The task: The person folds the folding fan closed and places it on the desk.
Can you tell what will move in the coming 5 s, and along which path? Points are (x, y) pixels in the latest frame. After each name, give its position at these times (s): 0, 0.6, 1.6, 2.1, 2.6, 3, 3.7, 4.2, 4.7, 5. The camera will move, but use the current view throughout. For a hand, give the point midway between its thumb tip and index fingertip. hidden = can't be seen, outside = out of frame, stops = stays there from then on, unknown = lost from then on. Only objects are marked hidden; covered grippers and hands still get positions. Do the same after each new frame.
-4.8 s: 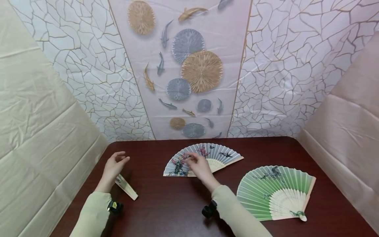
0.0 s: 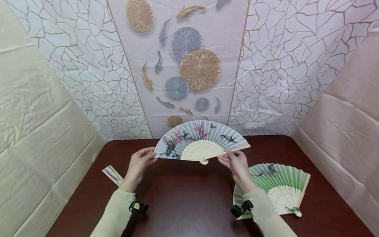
white folding fan with pink blossoms and birds: (201, 140) (198, 122) (192, 112) (191, 117) (192, 121) (192, 124) (191, 125) (191, 127) (190, 130) (191, 133)
left hand: (160, 150) (154, 135) (150, 130) (150, 130) (154, 132) (155, 133) (156, 131) (158, 133) (159, 131) (161, 132)
right hand: (231, 150) (233, 137) (231, 132) (229, 132) (230, 132) (226, 130) (223, 131) (223, 132) (220, 133) (219, 134)

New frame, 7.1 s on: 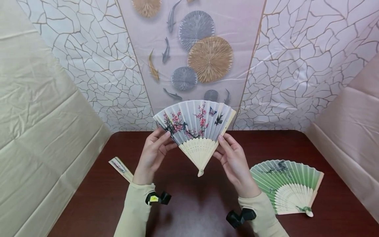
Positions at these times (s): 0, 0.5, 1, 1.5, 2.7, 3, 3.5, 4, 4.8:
white folding fan with pink blossoms and birds: (197, 136) (196, 137) (196, 140) (195, 142) (195, 149) (196, 151) (196, 152) (198, 154) (200, 157)
left hand: (175, 128) (176, 129) (178, 131) (179, 132) (182, 137) (186, 138) (185, 138) (191, 139) (197, 140)
right hand: (222, 134) (219, 135) (216, 137) (213, 139) (209, 147) (209, 148) (208, 149) (209, 151) (208, 153)

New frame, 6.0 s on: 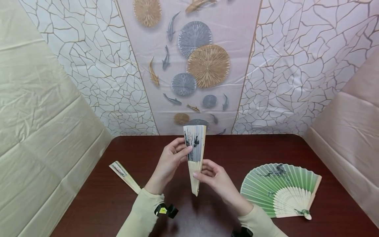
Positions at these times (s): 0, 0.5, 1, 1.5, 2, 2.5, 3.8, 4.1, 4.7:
white folding fan with pink blossoms and birds: (195, 159) (191, 159) (190, 161) (185, 159) (182, 151) (182, 146) (188, 157) (188, 159) (188, 161)
left hand: (195, 144) (193, 143) (192, 144) (186, 140) (182, 127) (183, 125) (189, 146) (189, 148) (189, 150)
right hand: (198, 168) (193, 174) (192, 175) (189, 180) (187, 174) (187, 166) (194, 171) (194, 173) (193, 174)

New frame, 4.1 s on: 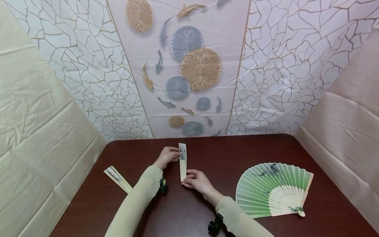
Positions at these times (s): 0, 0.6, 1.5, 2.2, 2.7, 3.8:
left hand: (185, 151) (184, 152) (185, 151) (207, 158) (222, 174) (237, 190)
right hand: (189, 174) (189, 176) (195, 175) (245, 156) (281, 156) (311, 182)

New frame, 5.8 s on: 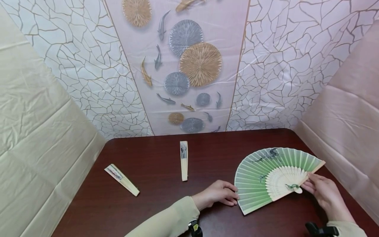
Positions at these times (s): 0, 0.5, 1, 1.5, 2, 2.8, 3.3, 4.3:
green folding fan: (279, 172) (277, 160) (275, 146) (264, 125) (250, 110) (236, 106) (222, 103) (207, 105)
left hand: (242, 193) (241, 190) (234, 171) (215, 146) (195, 130) (178, 126) (188, 126) (178, 127)

